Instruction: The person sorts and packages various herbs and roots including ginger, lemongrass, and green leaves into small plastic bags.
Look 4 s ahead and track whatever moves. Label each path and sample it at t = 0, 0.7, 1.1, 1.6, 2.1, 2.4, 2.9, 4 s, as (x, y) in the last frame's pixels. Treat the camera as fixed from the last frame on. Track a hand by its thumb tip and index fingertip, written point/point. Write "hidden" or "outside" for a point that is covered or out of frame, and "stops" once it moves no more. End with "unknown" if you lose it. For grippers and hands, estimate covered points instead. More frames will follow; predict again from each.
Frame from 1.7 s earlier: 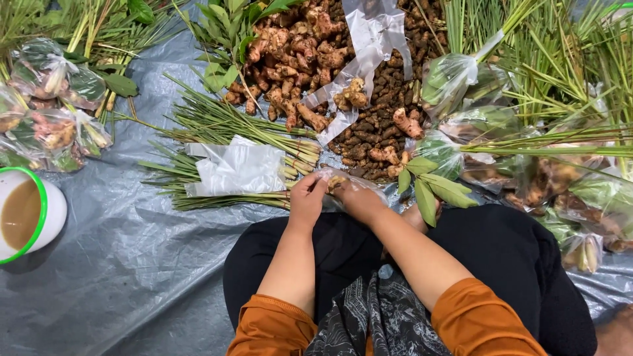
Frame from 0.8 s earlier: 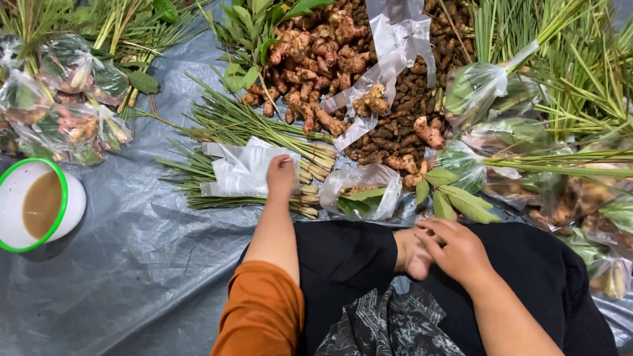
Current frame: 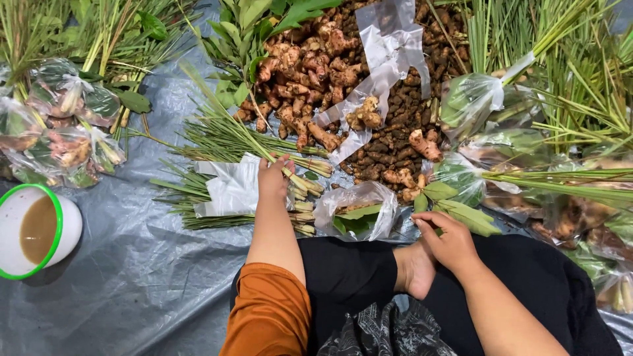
clear plastic bag of roots and leaves: (356, 212) (356, 212) (356, 212) (356, 212) (356, 202) (350, 200) (360, 204) (371, 221)
small bunch of lemongrass stalks: (252, 141) (257, 155) (258, 143) (380, 133) (529, 187) (390, 126) (336, 197) (320, 149)
left hand: (281, 160)/(274, 154) (308, 173)/(313, 160) (295, 155)/(300, 142) (404, 257)/(409, 254) (337, 206)/(313, 192) (329, 200)/(327, 199) (330, 206)/(326, 202) (336, 205)/(332, 199)
right hand: (419, 222)/(413, 216) (420, 224)/(412, 218) (419, 220)/(412, 214) (393, 269)/(390, 249) (380, 214)/(385, 205) (354, 210)/(361, 198) (371, 213)/(370, 202) (409, 198)/(406, 196)

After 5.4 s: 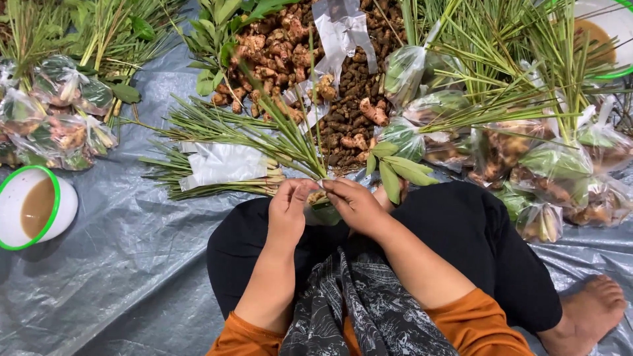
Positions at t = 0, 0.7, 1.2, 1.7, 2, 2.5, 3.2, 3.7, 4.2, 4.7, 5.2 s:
clear plastic bag of roots and leaves: (321, 210) (337, 213) (339, 217) (338, 221) (337, 223) (335, 221) (340, 213) (324, 194) (323, 175) (325, 180) (327, 187)
small bunch of lemongrass stalks: (292, 136) (309, 134) (296, 141) (284, 133) (273, 139) (280, 141) (291, 141) (290, 94) (279, 112) (267, 114) (263, 135)
left hand: (305, 182)/(314, 194) (323, 194)/(326, 185) (326, 199)/(329, 201) (321, 198)/(338, 189) (327, 196)/(340, 201) (323, 196)/(333, 205) (331, 194)/(330, 188) (315, 176)/(319, 171) (312, 159)/(309, 163) (303, 162)/(296, 168) (306, 169)/(295, 172)
right hand: (330, 195)/(320, 187) (338, 193)/(332, 193) (334, 198)/(331, 197) (342, 198)/(330, 198) (345, 213)/(329, 193) (335, 204)/(342, 200) (334, 200)/(344, 196) (321, 173)/(325, 175) (322, 163)/(327, 165) (343, 165)/(344, 167) (348, 170)/(348, 176)

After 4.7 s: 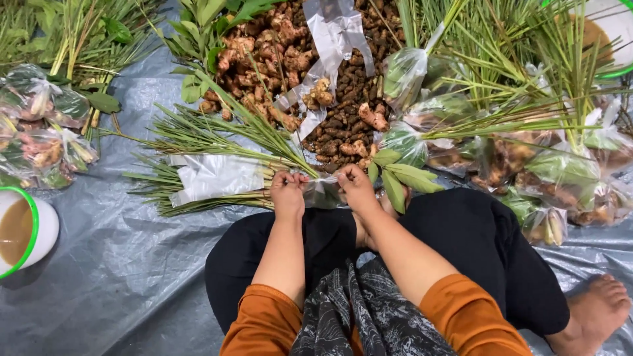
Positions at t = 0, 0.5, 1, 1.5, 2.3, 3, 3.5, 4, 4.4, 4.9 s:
clear plastic bag of roots and leaves: (322, 193) (325, 202) (349, 219) (413, 122) (434, 79) (434, 62) (431, 80) stops
small bunch of lemongrass stalks: (259, 131) (256, 156) (332, 120) (529, 8) outside outside (493, 10) stops
sprig of green leaves: (400, 176) (400, 176) (400, 176) (400, 176) (400, 176) (400, 176) (394, 169) (357, 180) (350, 185) (348, 185)
left hand: (298, 174)/(292, 181) (303, 182)/(291, 187) (349, 187)/(335, 191) (291, 181)/(291, 176) (291, 175)/(292, 171) (294, 173)/(295, 170) (299, 175)/(300, 173) (328, 195)/(325, 169) (325, 196)/(328, 171) (254, 173)/(245, 165)
right hand: (340, 175)/(340, 177) (345, 181)/(346, 188) (355, 190)/(348, 190) (453, 85)/(462, 89) (491, 47)/(522, 36) (423, 98)/(423, 76) (402, 155)/(407, 138) (376, 188)/(375, 175) (375, 191)/(366, 174) (368, 192)/(368, 163)

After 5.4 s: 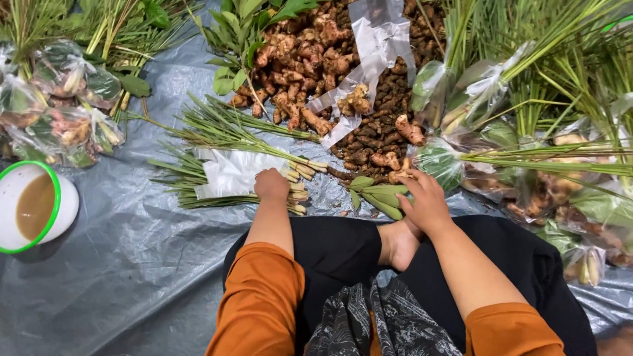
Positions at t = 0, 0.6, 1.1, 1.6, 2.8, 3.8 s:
sprig of green leaves: (380, 196) (403, 233) stops
small clear plastic bag: (240, 174) (302, 180) (388, 220) (388, 213) (386, 219) (363, 217)
left hand: (281, 177)/(274, 178) (315, 193)/(320, 188) (339, 221)/(342, 212) (348, 212)/(345, 211) (361, 224)/(357, 216) (365, 221)/(362, 216)
right hand: (395, 195)/(397, 176) (379, 211)/(392, 176) (431, 191)/(429, 187) (434, 187)/(430, 187) (423, 189)/(420, 188) (375, 221)/(377, 230)

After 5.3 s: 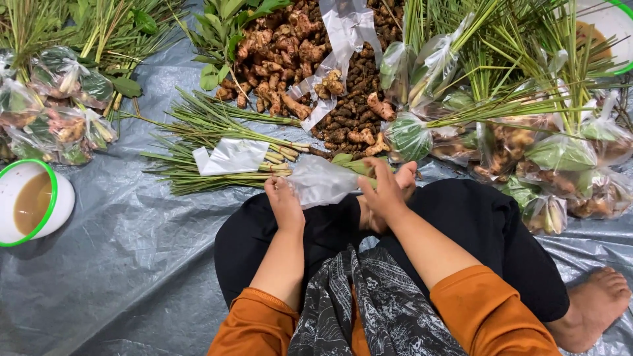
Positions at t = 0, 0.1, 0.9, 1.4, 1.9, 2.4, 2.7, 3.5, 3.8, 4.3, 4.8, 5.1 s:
small clear plastic bag: (321, 182) (324, 182) (330, 173) (346, 174) (354, 182) (343, 195) (340, 189) (343, 188) (344, 184) (338, 174) (326, 145) (351, 189)
left hand: (283, 180)/(285, 179) (298, 182)/(297, 182) (306, 196)/(299, 179) (326, 182)/(317, 172) (339, 200)/(335, 201) (330, 199)/(316, 191) (307, 181)/(309, 176) (311, 189)/(318, 191) (320, 189)/(320, 167) (316, 183)/(307, 161) (311, 157)/(301, 138) (330, 187)/(339, 162)
right hand: (355, 180)/(360, 168) (344, 190)/(358, 165) (370, 179)/(367, 167) (365, 177)/(363, 175) (390, 160)/(392, 161) (371, 183)/(370, 190) (368, 187)/(372, 180) (373, 182)/(363, 175) (362, 189)/(362, 169) (372, 179)/(371, 158) (425, 148)/(422, 140) (399, 143)/(405, 130)

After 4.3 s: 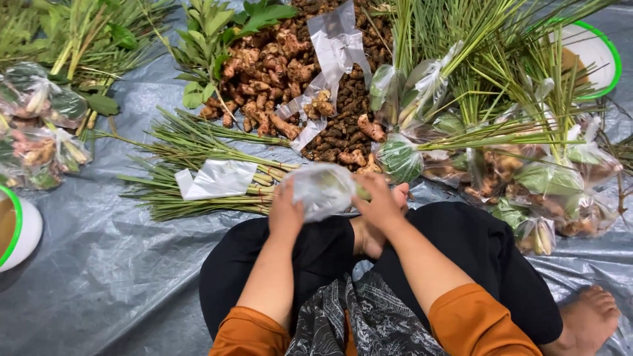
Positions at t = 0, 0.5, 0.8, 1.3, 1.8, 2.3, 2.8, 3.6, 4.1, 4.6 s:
small clear plastic bag: (321, 192) (309, 163) (335, 206) (335, 196) (338, 200) (337, 202) (327, 206) (315, 194) stops
pinkish galangal root piece: (371, 128) (371, 128) (371, 128) (369, 125) (381, 128) (368, 153) (321, 204) (315, 198) stops
left hand: (300, 202)/(291, 180) (295, 176)/(284, 157) (315, 205)/(323, 180) (315, 199)/(325, 171) (316, 202)/(325, 177) (313, 208)/(322, 181) (309, 209)/(322, 183) (294, 182)/(289, 164) (280, 164)/(279, 158) (281, 167)/(282, 161)
right hand: (355, 197)/(353, 176) (405, 166)/(402, 158) (380, 161)/(385, 148) (380, 151)/(389, 140) (410, 131)/(401, 136) (393, 144)/(385, 164) (324, 215)/(324, 199) (339, 198)/(339, 175) (322, 127)/(330, 112) (333, 129)/(341, 120)

